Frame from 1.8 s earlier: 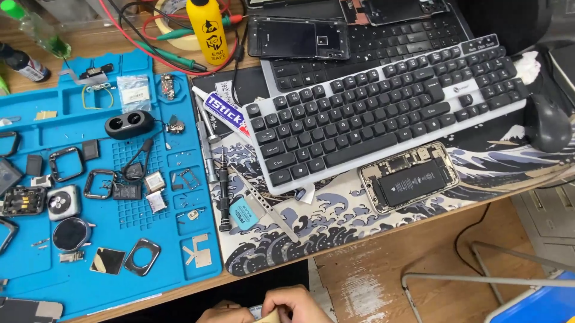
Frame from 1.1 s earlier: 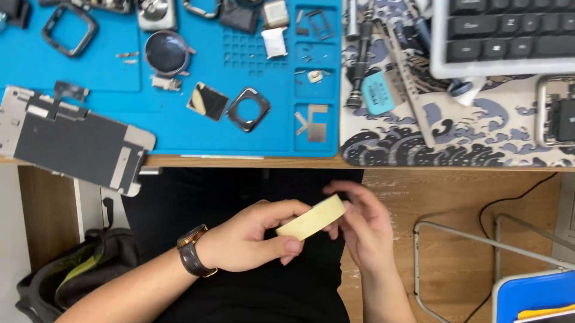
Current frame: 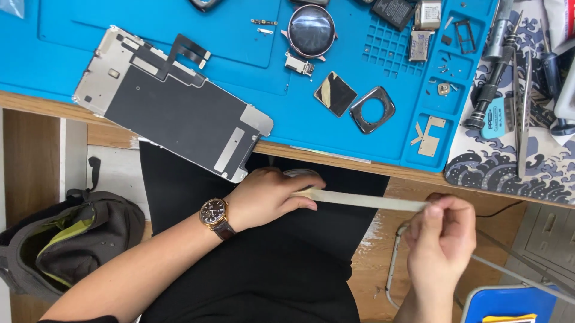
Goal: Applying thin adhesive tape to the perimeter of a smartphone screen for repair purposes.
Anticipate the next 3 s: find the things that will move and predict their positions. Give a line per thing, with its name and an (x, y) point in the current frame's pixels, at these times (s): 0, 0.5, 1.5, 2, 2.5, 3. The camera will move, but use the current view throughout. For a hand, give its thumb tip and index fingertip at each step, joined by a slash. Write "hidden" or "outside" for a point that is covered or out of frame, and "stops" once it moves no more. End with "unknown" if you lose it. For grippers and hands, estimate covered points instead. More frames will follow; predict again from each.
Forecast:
roll of masking tape: (303, 184) (299, 192) outside outside hidden outside
strip of masking tape: (373, 201) (378, 220) (465, 281) outside outside hidden
left hand: (316, 205)/(319, 188) (323, 225)/(331, 205) outside outside outside unknown
right hand: (434, 204)/(435, 208) (431, 218)/(458, 224) outside/(544, 255) outside outside outside

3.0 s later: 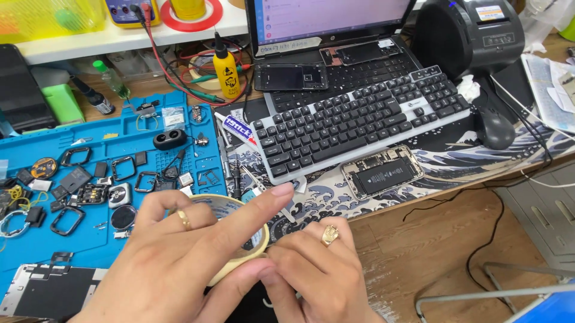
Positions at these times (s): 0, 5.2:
right hand: (263, 261)/(268, 265) outside

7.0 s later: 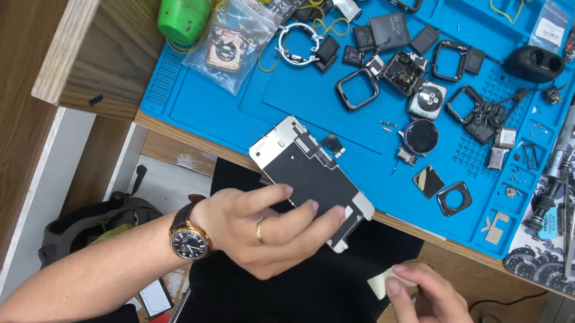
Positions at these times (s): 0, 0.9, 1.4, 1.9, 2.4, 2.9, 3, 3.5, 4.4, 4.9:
strip of masking tape: (386, 283) (383, 288) (381, 292) (375, 284) (344, 314) outside outside outside (402, 300) (440, 313)
smartphone screen panel with flex cable: (311, 182) outside outside (327, 311) outside outside (357, 321) (357, 298) (363, 306) (359, 298)
left hand: (325, 240)/(331, 221) outside/(363, 273) outside/(356, 302) outside/(339, 272) outside/(343, 233) (356, 317)/(365, 305) (354, 310)/(361, 299) (363, 292)/(346, 303) (369, 294)/(364, 294) (365, 292)/(344, 301)
right hand: (385, 277)/(389, 267) outside outside/(366, 285) outside/(359, 275) outside/(339, 316) outside/(337, 306) (419, 321)/(339, 282) (430, 319)/outside (400, 301)/(422, 303) (441, 313)/outside

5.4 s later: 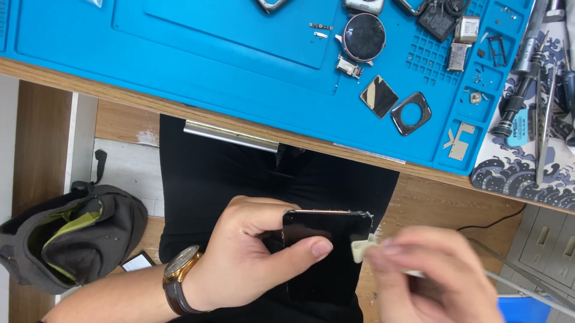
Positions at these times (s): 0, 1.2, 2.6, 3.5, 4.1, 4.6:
strip of masking tape: (367, 249) (406, 255) (429, 242) (404, 255) (384, 250) (391, 252)
smartphone screen panel with flex cable: (323, 256) (352, 262) (339, 257) (353, 249) (340, 249) (341, 248)
left hand: (326, 241)/(330, 238) (355, 257)/(347, 259) (342, 250)/(325, 260) (345, 255)/(352, 247) (345, 261)/(344, 262) (340, 257)/(325, 261)
right hand: (382, 244)/(397, 253) (426, 237)/(448, 247) (441, 239)/(445, 243) (433, 245)/(440, 246) (381, 268)/(388, 252) (401, 248)/(406, 244)

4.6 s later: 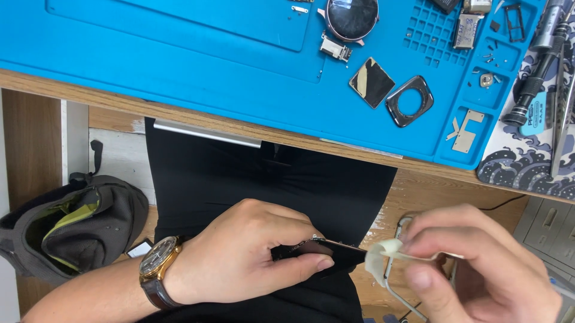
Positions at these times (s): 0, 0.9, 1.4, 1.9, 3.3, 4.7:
strip of masking tape: (385, 257) (382, 254) (408, 241) (427, 234) (422, 261) (398, 260)
smartphone screen panel with flex cable: (330, 252) (333, 258) (343, 257) (334, 254) (342, 265) (340, 265)
left hand: (328, 263)/(313, 266) (333, 266)/(334, 267) (338, 265)/(337, 263) (338, 243)/(314, 254) (346, 255)/(333, 260) (342, 271)/(288, 260)
right hand: (395, 254)/(402, 248) (392, 248)/(395, 264) (401, 240)/(400, 251) (435, 229)/(439, 236) (424, 251)/(422, 254) (395, 254)/(402, 261)

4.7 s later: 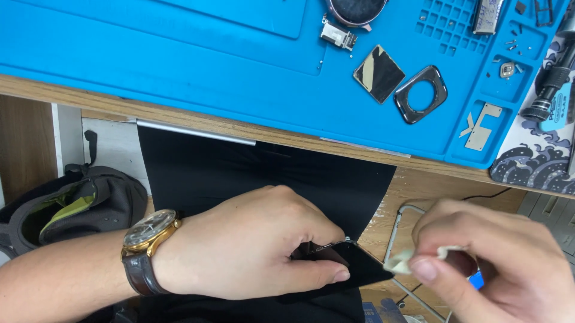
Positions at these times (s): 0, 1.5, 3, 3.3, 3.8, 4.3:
strip of masking tape: (404, 261) (409, 235) (381, 243) (426, 304) (385, 265) (388, 233)
smartphone screen panel with flex cable: (343, 267) (362, 255) (355, 258) (373, 253) (357, 249) (329, 196)
left hand: (345, 273)/(288, 262) (335, 253)/(307, 265) (367, 265)/(326, 271) (367, 262)/(323, 264) (379, 274)/(402, 168) (332, 278)/(317, 176)
right hand: (402, 254)/(409, 261) (377, 245)/(386, 251) (376, 263)/(395, 254) (430, 301)/(421, 273) (383, 259)/(386, 263) (406, 242)/(394, 231)

